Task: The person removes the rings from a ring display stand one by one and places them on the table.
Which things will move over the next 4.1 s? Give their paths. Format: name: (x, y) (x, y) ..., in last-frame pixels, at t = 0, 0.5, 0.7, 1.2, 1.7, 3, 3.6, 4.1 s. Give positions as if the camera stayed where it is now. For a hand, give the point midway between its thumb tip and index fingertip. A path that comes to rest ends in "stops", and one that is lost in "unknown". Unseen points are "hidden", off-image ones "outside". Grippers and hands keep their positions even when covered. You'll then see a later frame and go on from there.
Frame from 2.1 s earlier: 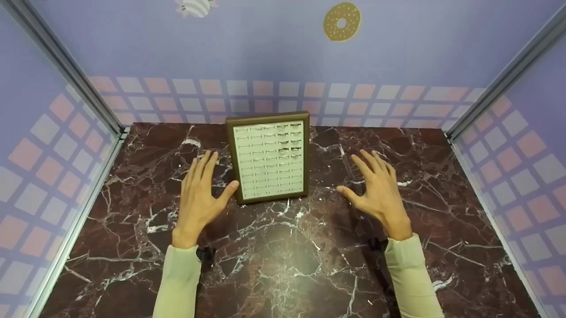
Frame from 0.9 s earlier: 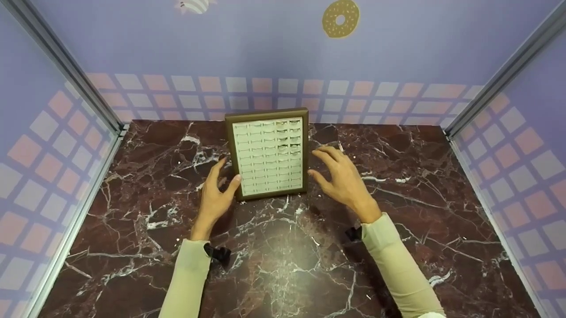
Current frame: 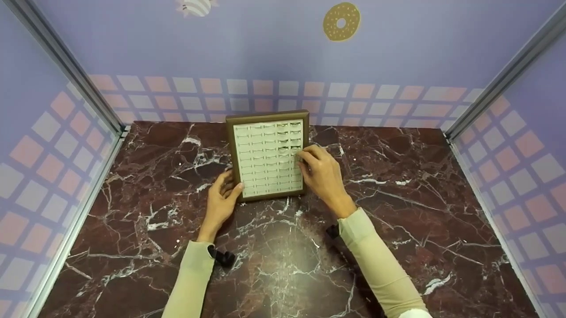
silver ring: (296, 155) (295, 155) (295, 155) (295, 155) (296, 157) (320, 166) (322, 178) (322, 182)
right hand: (295, 154) (292, 150) (292, 150) (293, 151) (294, 153) (321, 165) (324, 174) (324, 181)

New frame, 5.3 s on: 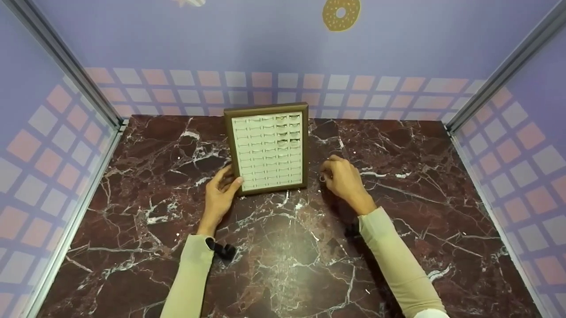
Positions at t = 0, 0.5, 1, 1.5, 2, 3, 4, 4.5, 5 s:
dark metal ring: (295, 140) (295, 140) (295, 140) (295, 140) (293, 140) (294, 140) (299, 147) (304, 156) (310, 162)
right hand: (320, 170) (313, 152) (302, 144) (294, 139) (291, 138) (292, 136) (297, 146) (303, 153) (309, 159)

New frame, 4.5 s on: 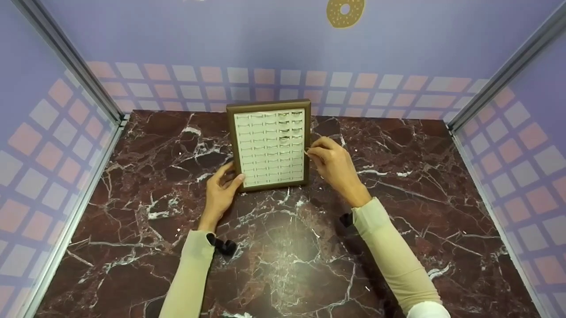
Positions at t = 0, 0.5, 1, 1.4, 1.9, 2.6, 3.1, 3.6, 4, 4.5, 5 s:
dark metal ring: (306, 153) (312, 159) (320, 164) (329, 168) (332, 171) (334, 175) stops
right hand: (305, 150) (311, 156) (320, 161) (327, 167) (334, 170) (335, 173) (334, 174) (332, 173) (335, 171) (325, 157) (314, 140)

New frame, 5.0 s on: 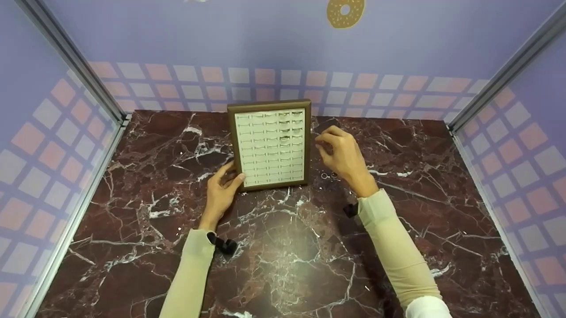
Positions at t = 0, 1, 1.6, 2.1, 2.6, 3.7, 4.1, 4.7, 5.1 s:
silver ring: (297, 129) (297, 129) (296, 130) (297, 130) (297, 129) (301, 130) (306, 136) (313, 143) (321, 145)
right hand: (315, 140) (298, 130) (294, 128) (296, 128) (296, 127) (300, 130) (305, 135) (312, 141) (319, 144)

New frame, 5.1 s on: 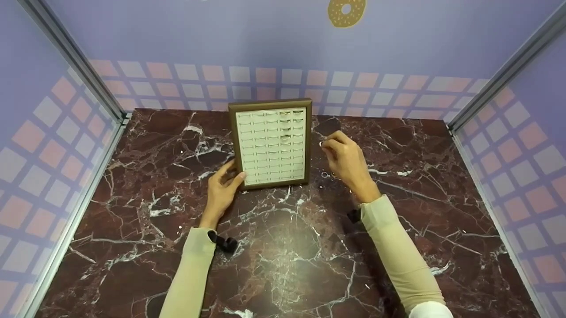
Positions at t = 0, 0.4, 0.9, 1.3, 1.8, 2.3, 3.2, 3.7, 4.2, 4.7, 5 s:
silver ring: (321, 144) (329, 148) (339, 154) (341, 159) (342, 164) (342, 170) (341, 174) (342, 175) (342, 175) hidden hidden
right hand: (320, 143) (329, 149) (338, 155) (340, 159) (342, 163) (343, 168) (341, 171) (342, 172) (339, 165) (322, 146) (316, 138)

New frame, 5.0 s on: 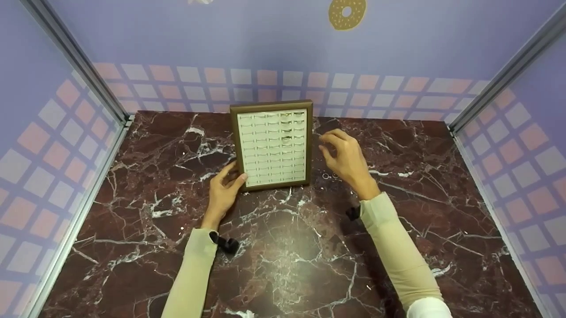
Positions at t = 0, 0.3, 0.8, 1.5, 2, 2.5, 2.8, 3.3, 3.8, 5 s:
thin metal ring: (299, 122) (299, 122) (299, 122) (298, 121) (298, 121) (298, 120) (299, 120) (301, 121) (306, 129) (322, 155)
right hand: (317, 140) (311, 133) (304, 125) (297, 119) (298, 119) (298, 118) (299, 120) (303, 122) (307, 128) (323, 154)

